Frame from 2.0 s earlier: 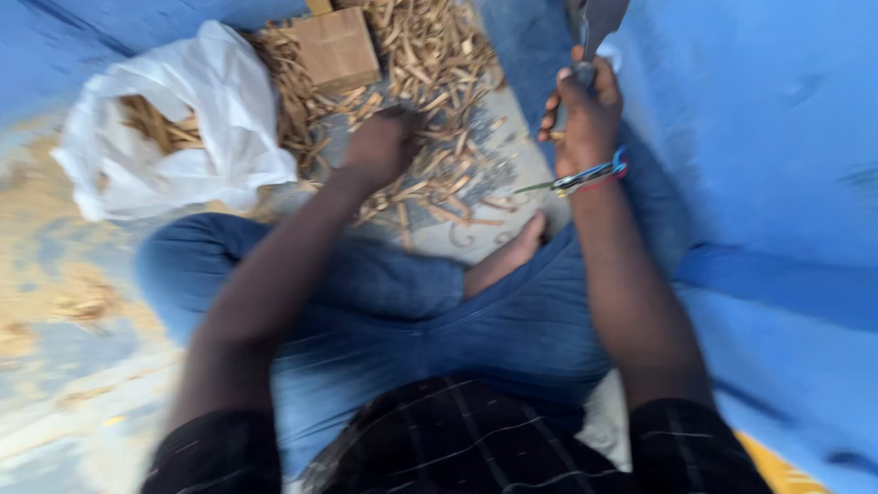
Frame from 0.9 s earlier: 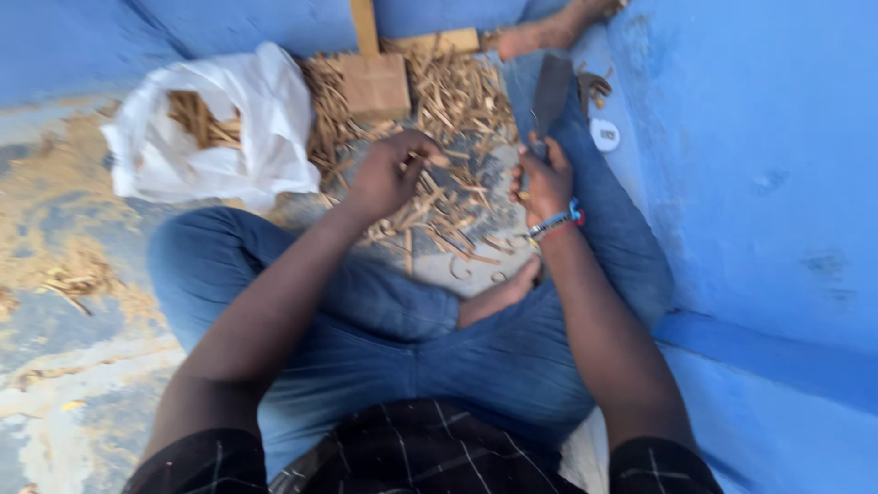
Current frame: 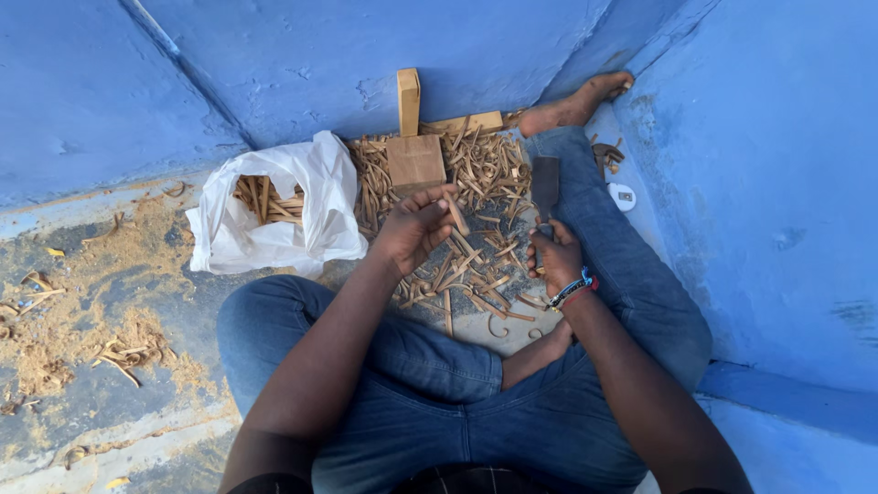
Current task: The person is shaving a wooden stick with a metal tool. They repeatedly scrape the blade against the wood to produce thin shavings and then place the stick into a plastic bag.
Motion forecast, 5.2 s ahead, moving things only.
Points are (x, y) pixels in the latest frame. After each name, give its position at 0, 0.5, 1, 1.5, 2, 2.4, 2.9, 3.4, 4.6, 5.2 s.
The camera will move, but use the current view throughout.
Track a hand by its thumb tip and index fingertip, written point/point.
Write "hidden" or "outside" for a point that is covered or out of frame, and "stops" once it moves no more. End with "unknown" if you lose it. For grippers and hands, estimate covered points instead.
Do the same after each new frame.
wide-bladed metal chisel: (545, 211) (539, 212) (535, 210) (529, 205) (511, 211) (470, 203) (465, 228) (451, 229) (435, 229) (432, 229)
thin wooden stick: (456, 211) (447, 206) (456, 215) (409, 151) (407, 148) (408, 154) (420, 148) (410, 154) stops
left hand: (443, 202)/(454, 190) (448, 209)/(450, 182) (441, 201)/(447, 189) (406, 164)/(397, 161) (416, 185)/(414, 166) (413, 185)/(413, 165) (407, 190)/(420, 159) (411, 187)/(409, 171) (432, 221)/(448, 238) (429, 224)/(448, 241)
right hand: (529, 232)/(533, 221) (525, 231)/(528, 221) (523, 231)/(525, 221) (517, 232)/(519, 221) (505, 242)/(508, 226) (471, 231)/(473, 216) (457, 250)/(461, 235) (450, 251)/(454, 234) (442, 246)/(436, 230) (444, 253)/(438, 232)

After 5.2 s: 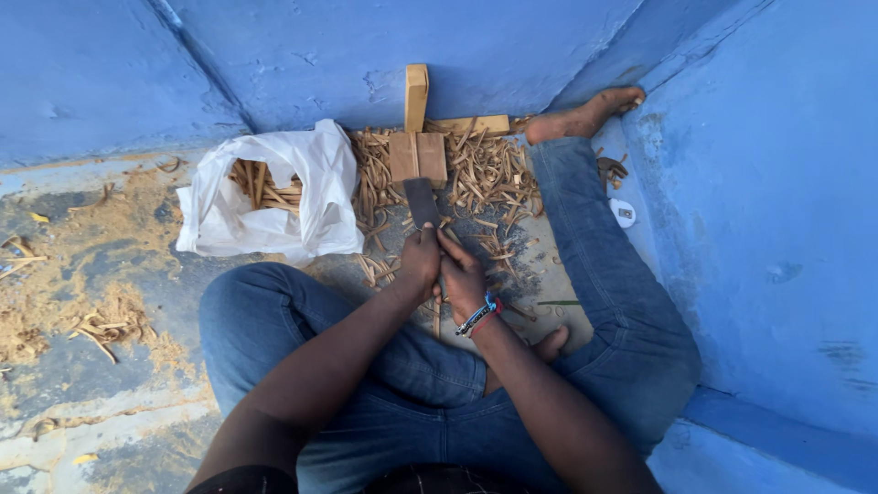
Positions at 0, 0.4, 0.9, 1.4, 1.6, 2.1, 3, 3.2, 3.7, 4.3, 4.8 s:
wide-bladed metal chisel: (428, 226) (428, 223) (429, 223) (424, 172) (417, 160) (471, 208) (445, 214) (442, 216) (426, 211) (434, 169) (444, 206)
left hand: (426, 220)/(442, 239) (425, 220)/(442, 237) (426, 214)/(439, 229) (421, 167)/(432, 188) (393, 163)/(404, 188) (428, 184)/(438, 169) (411, 188)/(420, 152) (416, 192)/(402, 185) (425, 192)/(442, 211) (413, 166)/(410, 172) (400, 180)/(408, 162)
right hand: (438, 253)/(434, 230) (438, 253)/(433, 230) (439, 250)/(434, 228) (426, 195)/(424, 175) (422, 184)/(427, 162) (473, 233)/(479, 209) (448, 234)/(451, 210) (445, 236)/(448, 213) (432, 231)/(428, 213) (442, 187)/(441, 168) (447, 229)/(449, 207)

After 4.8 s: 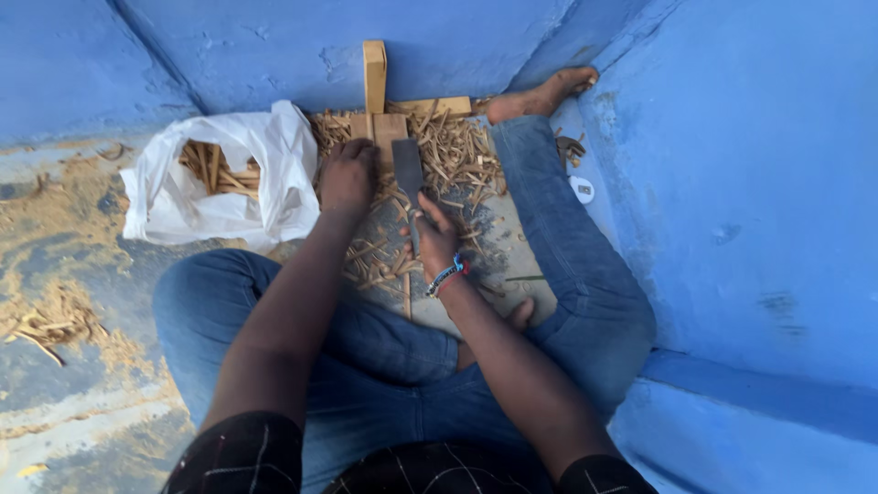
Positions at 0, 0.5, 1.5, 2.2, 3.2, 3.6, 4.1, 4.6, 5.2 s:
wide-bladed metal chisel: (412, 193) (407, 191) (404, 194) (398, 173) (417, 194) (404, 195) (402, 193) (402, 192) (400, 202)
thin wooden stick: (370, 132) (372, 130) (390, 128) hidden (377, 130) (384, 135) (373, 134) (372, 126) (377, 132)
left hand: (368, 168)/(375, 150) (372, 166)/(376, 154) (397, 189)/(409, 212) (397, 164)/(412, 182) (375, 163)/(381, 147) (374, 177)/(377, 158) (368, 175)/(371, 159) (369, 160)/(370, 149) (376, 171)/(359, 155)
right hand: (416, 215)/(418, 195) (414, 213)/(415, 194) (406, 219)/(407, 195) (400, 187)/(398, 170) (422, 215)/(424, 194) (410, 215)/(410, 195) (408, 213)/(408, 193) (409, 214)/(408, 193) (403, 218)/(406, 197)

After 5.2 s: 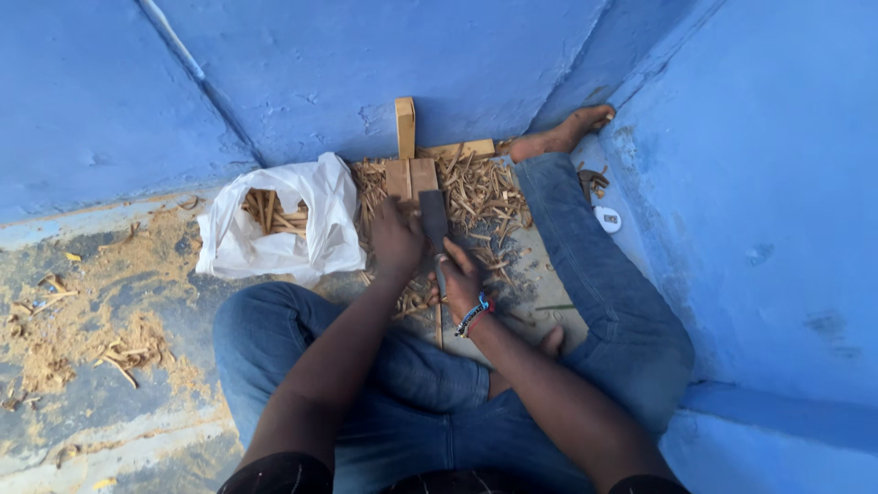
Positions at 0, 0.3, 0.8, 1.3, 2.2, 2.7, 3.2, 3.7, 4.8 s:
wide-bladed metal chisel: (436, 243) (434, 245) (422, 223) (461, 206) (429, 216) (420, 210) (476, 236) (454, 238) (446, 250)
thin wooden stick: (409, 178) (409, 178) (409, 178) (409, 178) hidden hidden (430, 186) (417, 186) (417, 193)
left hand: (414, 216)/(399, 201) (434, 238)/(449, 257) (424, 219)/(436, 244) (454, 210)/(460, 221) (429, 223)/(442, 242) (409, 208)/(404, 216) (429, 223)/(433, 204) (412, 219)/(420, 204) (415, 218)/(410, 196)
right hand: (440, 258)/(442, 239) (439, 263)/(436, 244) (426, 235)/(422, 227) (461, 231)/(465, 219) (438, 234)/(433, 220) (427, 238)/(427, 219) (476, 254)/(480, 236) (458, 255)/(460, 237) (447, 264)/(449, 244)

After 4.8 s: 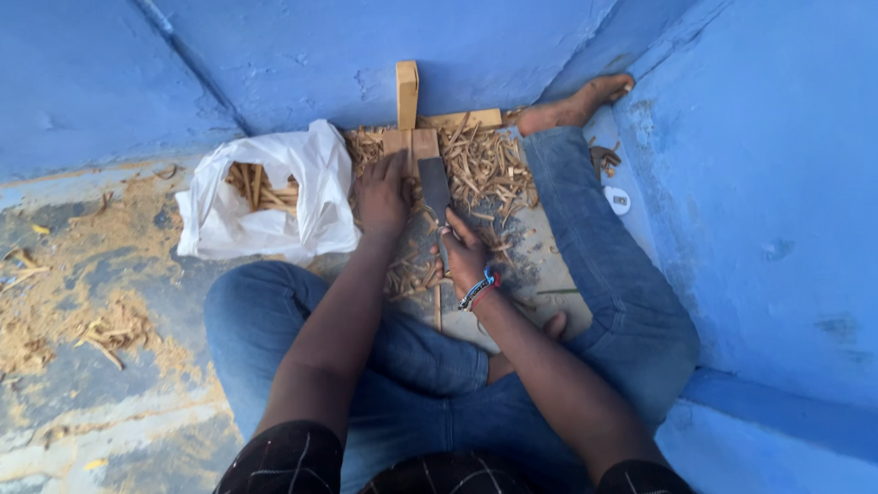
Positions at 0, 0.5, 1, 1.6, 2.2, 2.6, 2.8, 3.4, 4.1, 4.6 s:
wide-bladed metal chisel: (440, 213) (423, 207) (424, 176) (446, 183) (441, 200) (436, 201) (437, 204) (425, 192) (434, 183) (445, 194)
left hand: (407, 178)/(402, 155) (420, 199)/(428, 211) (424, 167)/(424, 188) (404, 172)/(408, 160) (403, 166)/(404, 159) (405, 173)/(401, 149) (408, 175)/(399, 168) (421, 179)/(435, 199) (409, 174)/(402, 185) (405, 170)/(409, 160)
right hand: (441, 228)/(444, 207) (429, 230)/(428, 207) (429, 196)/(427, 175) (447, 202)/(453, 181) (443, 216)/(447, 195) (441, 217)/(443, 195) (439, 217)/(442, 196) (432, 209)/(426, 190) (440, 205)/(441, 182) (448, 208)/(451, 186)

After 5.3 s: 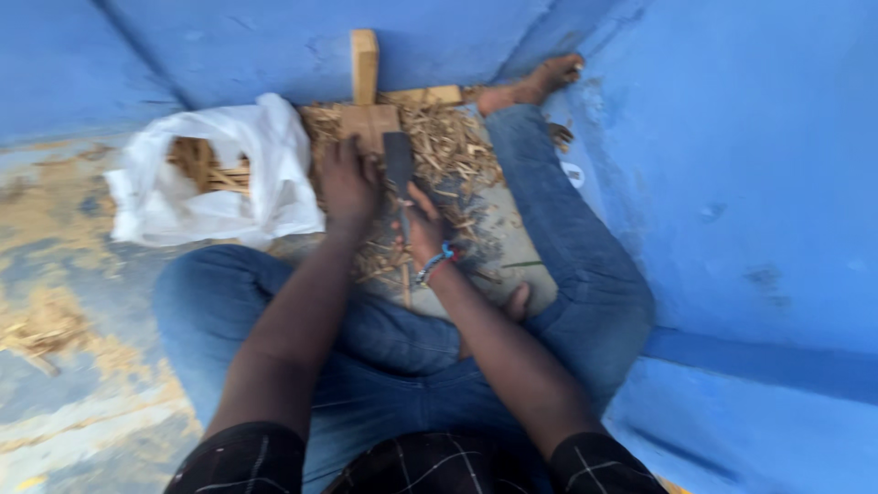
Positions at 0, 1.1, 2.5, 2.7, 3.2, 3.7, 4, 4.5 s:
wide-bladed metal chisel: (402, 188) (383, 176) (414, 167) (421, 170) (411, 192) (389, 190) (386, 186) (400, 163)
left hand: (370, 161)/(358, 140) (378, 165)/(393, 188) (374, 165)/(379, 149) (375, 166)/(381, 152) (371, 167)/(370, 138) (388, 187)/(399, 204) (386, 172)/(392, 188) (388, 166)/(387, 174)
right hand: (405, 204)/(409, 185) (390, 192)/(382, 173) (416, 184)/(422, 162) (426, 189)/(429, 166) (415, 208)/(418, 186) (400, 213)/(393, 196) (398, 205)/(391, 188) (406, 181)/(404, 165)

